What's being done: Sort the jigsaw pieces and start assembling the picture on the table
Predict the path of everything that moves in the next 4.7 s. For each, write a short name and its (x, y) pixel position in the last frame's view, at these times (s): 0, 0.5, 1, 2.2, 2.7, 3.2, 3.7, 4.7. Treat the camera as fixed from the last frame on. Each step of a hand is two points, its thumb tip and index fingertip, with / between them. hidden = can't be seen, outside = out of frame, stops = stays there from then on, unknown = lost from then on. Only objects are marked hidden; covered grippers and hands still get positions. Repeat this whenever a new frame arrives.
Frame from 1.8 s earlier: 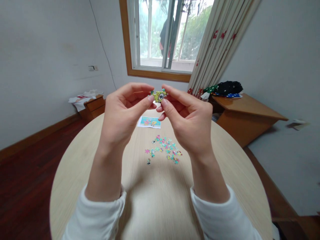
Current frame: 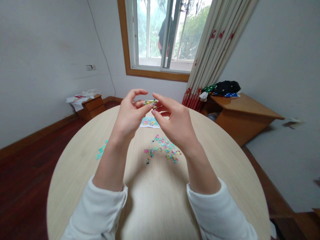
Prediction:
left hand: (157, 105)/(147, 95) (158, 104)/(149, 97) (158, 103)/(148, 96) (153, 101)/(148, 97) (151, 100)/(148, 97) (157, 105)/(149, 97) stops

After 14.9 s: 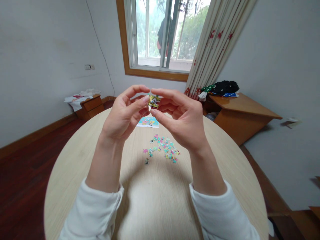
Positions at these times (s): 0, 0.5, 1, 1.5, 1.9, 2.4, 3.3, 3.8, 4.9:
right hand: (150, 109)/(146, 90) (150, 111)/(145, 90) (149, 111)/(145, 90) (149, 108)/(146, 88) (150, 106)/(147, 86) (150, 104)/(147, 83) (151, 106)/(145, 86) (151, 105)/(146, 87) (153, 108)/(145, 90)

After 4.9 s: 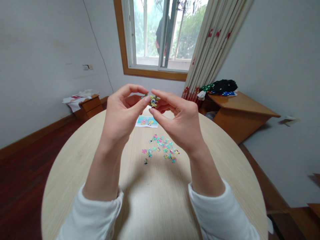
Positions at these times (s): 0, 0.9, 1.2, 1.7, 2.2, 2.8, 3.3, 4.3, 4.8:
joined yellow SpongeBob jigsaw pieces: (153, 101) (153, 103) (153, 103) (150, 102) (149, 105) (152, 108) (154, 126) (153, 171) (153, 172)
pile of multicolored jigsaw pieces: (162, 147) (162, 147) (162, 147) (162, 147) (162, 147) (162, 147) (162, 147) (162, 147) (155, 153)
left hand: (158, 96)/(147, 95) (156, 98)/(146, 97) (157, 98)/(146, 98) (158, 102)/(147, 97) (156, 103)/(145, 95) (152, 96)/(146, 98) (136, 87)/(134, 94) (129, 78)/(126, 88) (124, 79)/(122, 87)
right hand: (153, 110)/(144, 91) (153, 111)/(145, 92) (153, 111)/(145, 93) (154, 111)/(144, 94) (151, 110)/(144, 96) (153, 109)/(148, 107) (152, 128)/(149, 125) (152, 175)/(150, 167) (149, 171)/(142, 161)

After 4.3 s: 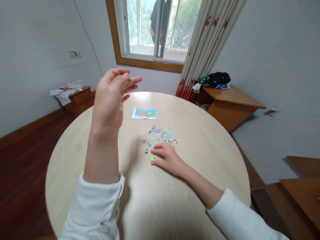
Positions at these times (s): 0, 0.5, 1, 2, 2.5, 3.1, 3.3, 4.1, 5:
pile of multicolored jigsaw pieces: (160, 137) (160, 137) (158, 128) (165, 134) (170, 134) stops
left hand: (133, 63)/(129, 75) (128, 65)/(125, 73) (123, 70)/(125, 72) (124, 74)/(127, 72) (143, 88)/(140, 103) (144, 132)/(144, 134) (141, 134)/(142, 136) stops
right hand: (152, 162)/(150, 154) (149, 157)/(142, 150) (152, 135)/(148, 131) (175, 131)/(172, 126) (175, 133)/(173, 127) (176, 131)/(173, 128) (177, 130)/(173, 128) (162, 142)/(158, 140) (163, 143)/(158, 142)

